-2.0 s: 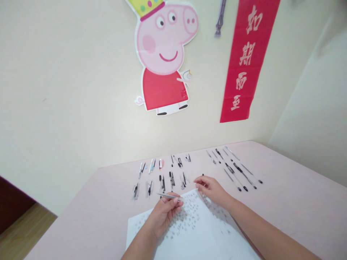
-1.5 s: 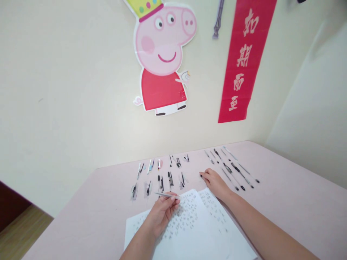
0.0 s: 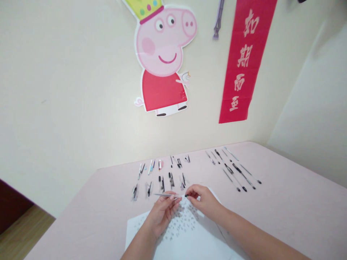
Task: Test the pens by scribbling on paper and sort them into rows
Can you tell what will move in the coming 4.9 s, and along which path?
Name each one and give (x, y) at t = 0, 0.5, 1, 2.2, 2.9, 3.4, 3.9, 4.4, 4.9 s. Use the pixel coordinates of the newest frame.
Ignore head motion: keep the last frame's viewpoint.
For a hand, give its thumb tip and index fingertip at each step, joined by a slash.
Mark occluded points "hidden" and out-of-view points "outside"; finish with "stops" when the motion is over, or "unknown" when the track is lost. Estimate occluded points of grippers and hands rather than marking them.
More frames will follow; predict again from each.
right hand: (190, 197)/(186, 197) (188, 199)/(185, 198) (187, 200)/(184, 199) (188, 198)/(185, 199) (187, 199)/(185, 200) (187, 194)/(189, 204) (187, 198)/(186, 202) stops

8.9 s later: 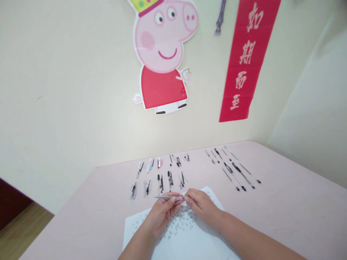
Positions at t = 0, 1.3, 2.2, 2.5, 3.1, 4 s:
clear gel pen with grey refill: (169, 197) (170, 197) (169, 198) (170, 196) (184, 211) (211, 189)
small black pen end cap: (184, 199) (184, 197) (184, 200) (182, 203) (186, 234) hidden
left hand: (177, 197)/(178, 195) (177, 197)/(178, 195) (179, 199)/(179, 197) (176, 195)/(178, 200) (192, 213)/(187, 222) (196, 226)/(200, 225)
right hand: (185, 198)/(186, 204) (186, 197)/(186, 202) (186, 198)/(188, 207) (186, 198)/(186, 205) (187, 211)/(175, 196) (206, 186)/(203, 190)

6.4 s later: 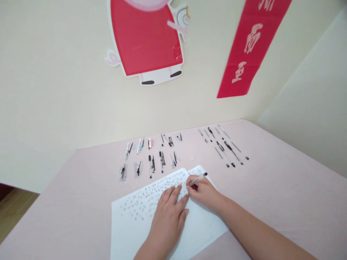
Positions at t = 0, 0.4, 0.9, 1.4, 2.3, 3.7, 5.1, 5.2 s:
clear gel pen with grey refill: (197, 180) (197, 181) (197, 180) (201, 176) (208, 176) (203, 163) (195, 158) (194, 157)
small black pen end cap: (206, 174) (206, 175) (206, 174) (212, 173) (214, 186) (202, 171) (187, 168) (186, 168)
left hand: (183, 210)/(189, 195) (183, 209)/(190, 195) (183, 209)/(189, 195) (183, 209)/(189, 195) (183, 208)/(190, 195) (185, 216)/(191, 199) (178, 183)/(177, 180) (178, 182)/(177, 180)
right hand: (190, 189)/(188, 190) (190, 188)/(188, 189) (191, 188)/(188, 190) (190, 181)/(187, 183) (198, 167)/(193, 167) (198, 164)/(197, 156) (195, 163)/(190, 151) (194, 163)/(189, 151)

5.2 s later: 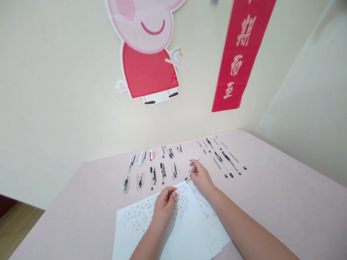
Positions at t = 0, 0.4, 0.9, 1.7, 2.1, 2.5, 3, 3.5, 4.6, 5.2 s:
clear gel pen with grey refill: (193, 168) (181, 184) (175, 192) (182, 185) (181, 181) (180, 181) (180, 182) (176, 180) (172, 180) (198, 155)
small black pen end cap: (186, 178) (177, 200) (172, 209) (196, 179) (194, 170) (193, 168) (193, 168) hidden hidden hidden
left hand: (177, 192)/(177, 191) (169, 186)/(171, 183) (171, 187)/(170, 186) (172, 191)/(175, 189) (173, 192)/(174, 190) (173, 192)/(175, 191) (173, 192)/(175, 192) (168, 186)/(168, 186) (163, 183)/(162, 185) (169, 188)/(166, 182)
right hand: (194, 174)/(189, 162) (182, 186)/(172, 176) (176, 193)/(168, 184) (176, 186)/(174, 189) (175, 182)/(178, 185) (175, 182)/(179, 184) (174, 182)/(180, 185) (187, 169)/(189, 172) (187, 179)/(183, 180) (206, 160)/(205, 161)

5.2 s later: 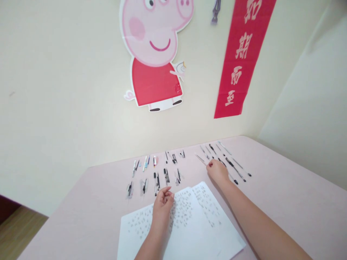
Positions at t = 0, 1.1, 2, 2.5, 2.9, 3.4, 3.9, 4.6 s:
clear pen barrel with black refill: (183, 154) (183, 154) (183, 154) (180, 152) (185, 161) (185, 164) (185, 164) (189, 165)
left hand: (174, 194)/(170, 188) (179, 203)/(181, 196) (179, 203)/(183, 199) stops
right hand: (210, 165)/(209, 167) (202, 162)/(202, 157) (184, 161)/(181, 158) (180, 160)/(177, 156) (186, 170)/(182, 165) (184, 159)/(181, 157) (181, 155)/(180, 154) (194, 169)/(190, 164)

